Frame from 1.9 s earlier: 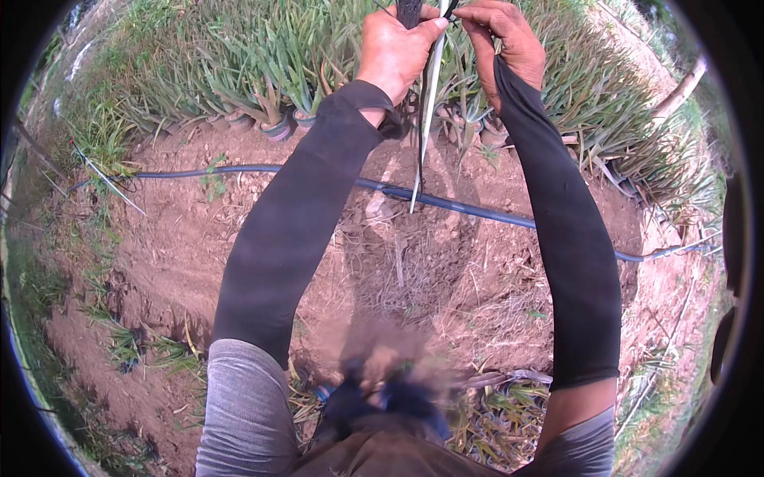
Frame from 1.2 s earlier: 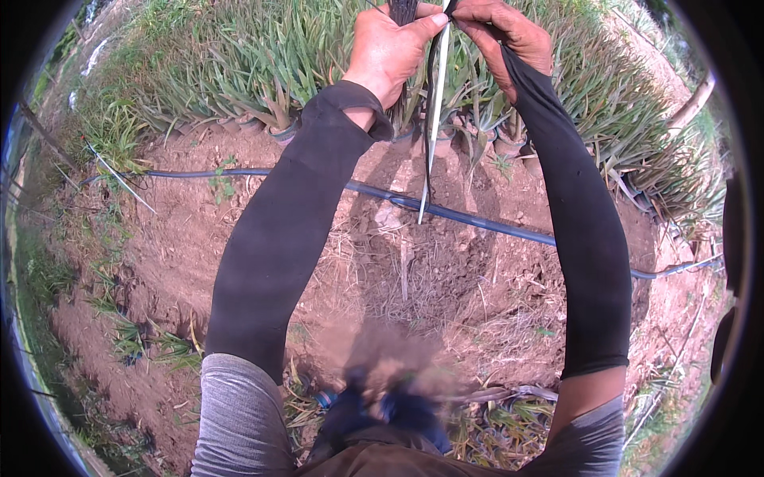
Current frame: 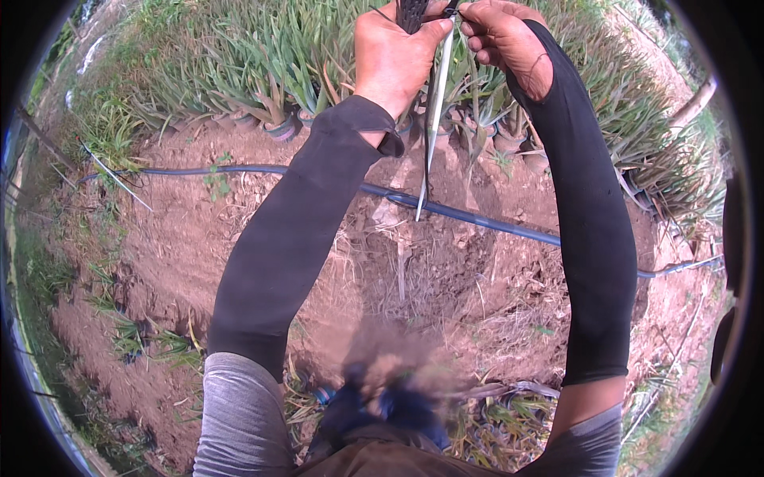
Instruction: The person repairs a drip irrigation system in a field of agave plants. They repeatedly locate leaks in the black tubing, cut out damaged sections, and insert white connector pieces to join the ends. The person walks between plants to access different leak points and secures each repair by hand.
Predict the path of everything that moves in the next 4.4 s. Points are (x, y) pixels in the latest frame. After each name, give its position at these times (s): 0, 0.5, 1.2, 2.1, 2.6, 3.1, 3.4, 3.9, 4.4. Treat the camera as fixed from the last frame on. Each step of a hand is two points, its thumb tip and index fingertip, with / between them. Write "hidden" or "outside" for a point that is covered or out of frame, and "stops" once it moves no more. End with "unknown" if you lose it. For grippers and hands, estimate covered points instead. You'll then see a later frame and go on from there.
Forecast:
bundle of black ties: (409, 20) (406, 23) (412, 21) (412, 22) (369, 18) (317, 195) (367, 352) (468, 393) (504, 439)
single black tie: (455, 13) (449, 14) (452, 11) (451, 11) (414, 11) hidden hidden hidden hidden
left hand: (443, 20)/(439, 9) (441, 24)/(439, 13) (445, 23)/(442, 20) (443, 25)/(441, 21) (413, 20)/(400, 13) (339, 161)/(346, 164) (380, 358)/(377, 361) (464, 401)/(461, 392) (501, 440)/(505, 434)
right hand: (469, 9)/(465, 29) (469, 24)/(469, 11) (463, 8)/(470, 29) (466, 10)/(469, 22) outside/(435, 23) (442, 368)/(438, 364) (428, 459)/(424, 457) (483, 410)/(478, 408) (508, 447)/(500, 446)

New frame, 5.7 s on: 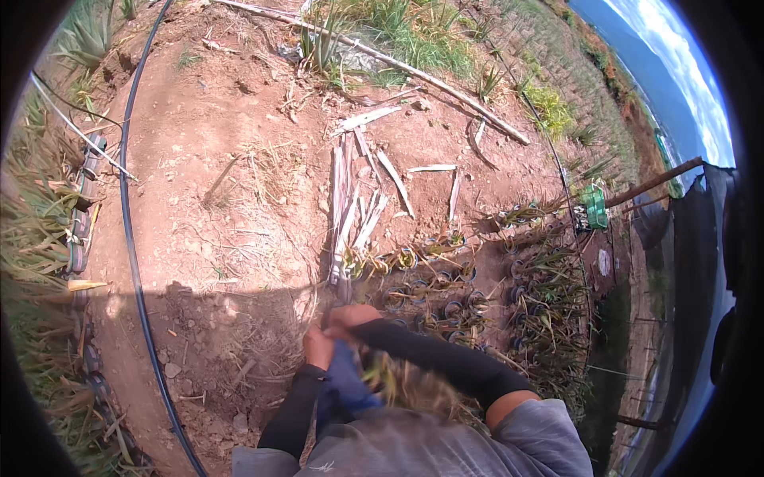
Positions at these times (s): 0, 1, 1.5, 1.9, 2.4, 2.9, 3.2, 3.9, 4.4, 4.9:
bundle of black ties: (328, 322) hidden hidden (288, 39) (237, 56) (216, 29) (153, 22) hidden hidden hidden
single black tie: hidden hidden hidden hidden hidden (231, 21) (183, 1) hidden hidden hidden
left hand: (332, 330)/(330, 326) (376, 61)/(372, 61) (338, 24)/(333, 26) (289, 32)/(286, 40) (244, 46)/(250, 52) (223, 19)/(226, 27) (162, 12)/(164, 18) unknown
right hand: (329, 332)/(338, 324) (377, 57)/(378, 60) (332, 20)/(333, 21) (284, 12)/(282, 12) (250, 25)/(243, 31) (236, 16)/(232, 20) outside/(181, 4) unknown

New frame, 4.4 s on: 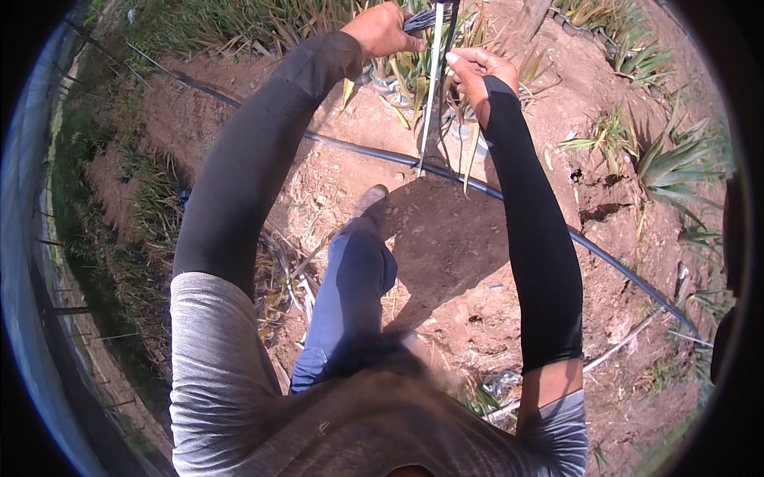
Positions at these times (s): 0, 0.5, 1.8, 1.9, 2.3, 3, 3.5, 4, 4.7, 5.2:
bundle of black ties: (414, 23) (402, 81) (412, 58) (410, 53) (403, 63) (412, 52) (399, 73) (420, 54) (409, 26) (415, 80)
single black tie: (446, 55) (438, 64) (453, 68) (457, 57) (451, 61) (441, 64) (430, 57) (445, 53) stops
left hand: (405, 46)/(397, 34) (440, 54)/(434, 61) (442, 57)/(444, 65) (437, 55)/(441, 61) (434, 49)/(440, 56) (445, 49)/(446, 58) (420, 51)/(431, 57) (440, 63)/(416, 55) (428, 39)/(423, 25) (438, 41)/(444, 48)
right hand: (450, 59)/(449, 52) (441, 76)/(441, 64) (467, 66)/(459, 71) (471, 62)/(462, 67) (466, 66)/(459, 72) (436, 68)/(419, 73) (448, 57)/(437, 47) (456, 46)/(454, 40) stops

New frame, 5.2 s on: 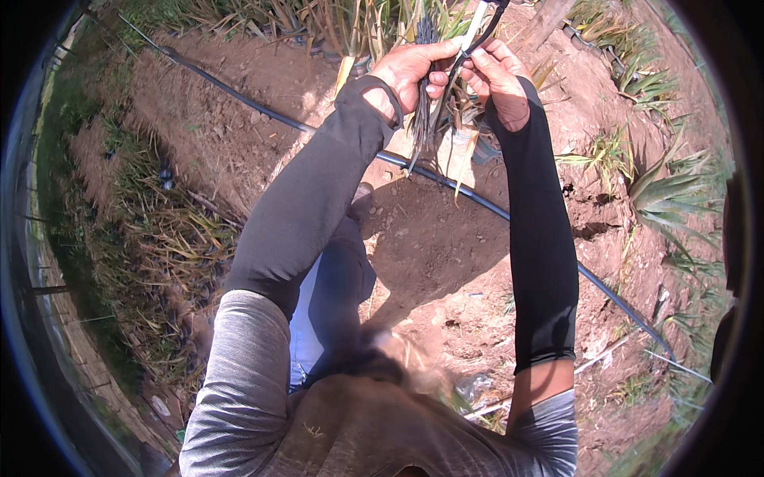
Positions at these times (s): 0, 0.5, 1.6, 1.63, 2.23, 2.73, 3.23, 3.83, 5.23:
bundle of black ties: (424, 83) (428, 84) (429, 46) stops
left hand: (456, 43)/(461, 52) (460, 47)/(458, 58) (471, 61)/(461, 45) (472, 61)/(462, 45) (466, 55)/(458, 45) (467, 55)/(462, 46) (466, 55)/(458, 45) (468, 60)/(460, 49) (462, 68)/(459, 57)
right hand: (476, 50)/(470, 43) (479, 52)/(471, 41) (475, 48)/(474, 45) (476, 49)/(475, 46) (478, 56)/(477, 41) (477, 59)/(479, 52) (474, 56)/(472, 60) (482, 62)/(482, 52) (476, 64)/(477, 55)

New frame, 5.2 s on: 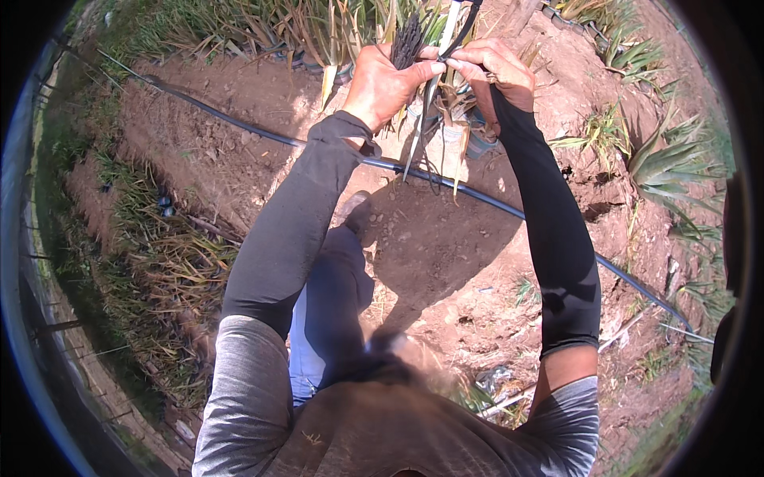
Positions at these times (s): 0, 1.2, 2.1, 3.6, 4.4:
bundle of black ties: (403, 54) (418, 56) (409, 267) outside outside
left hand: (441, 69)/(436, 58) (450, 70)/(445, 60) (430, 273)/(427, 276) outside outside
right hand: (455, 63)/(455, 54) (461, 64)/(462, 60) (440, 324)/(433, 317) outside outside

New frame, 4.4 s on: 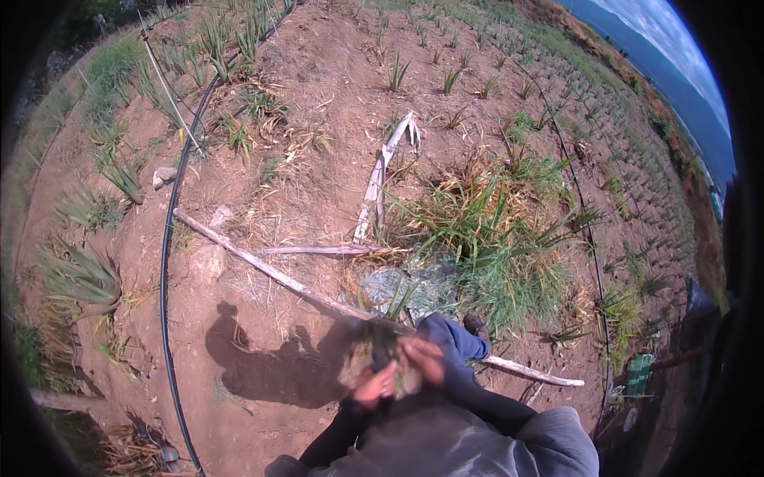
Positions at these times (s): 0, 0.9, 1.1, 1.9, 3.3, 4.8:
bundle of black ties: (381, 360) (387, 249) (379, 237) (301, 139) hidden (150, 75)
single black tie: (400, 339) (455, 199) (451, 173) (367, 99) (141, 60) (145, 64)
left hand: (392, 362)/(395, 371) (374, 236)/(380, 236) (360, 223)/(367, 224) (294, 131)/(298, 132) (131, 65)/(120, 60) (143, 61)/(147, 60)
right hand: (411, 347)/(397, 345) (462, 200)/(459, 199) (453, 173)/(451, 173) (368, 99)/(366, 100) (150, 53)/(145, 55) (147, 58)/(144, 66)

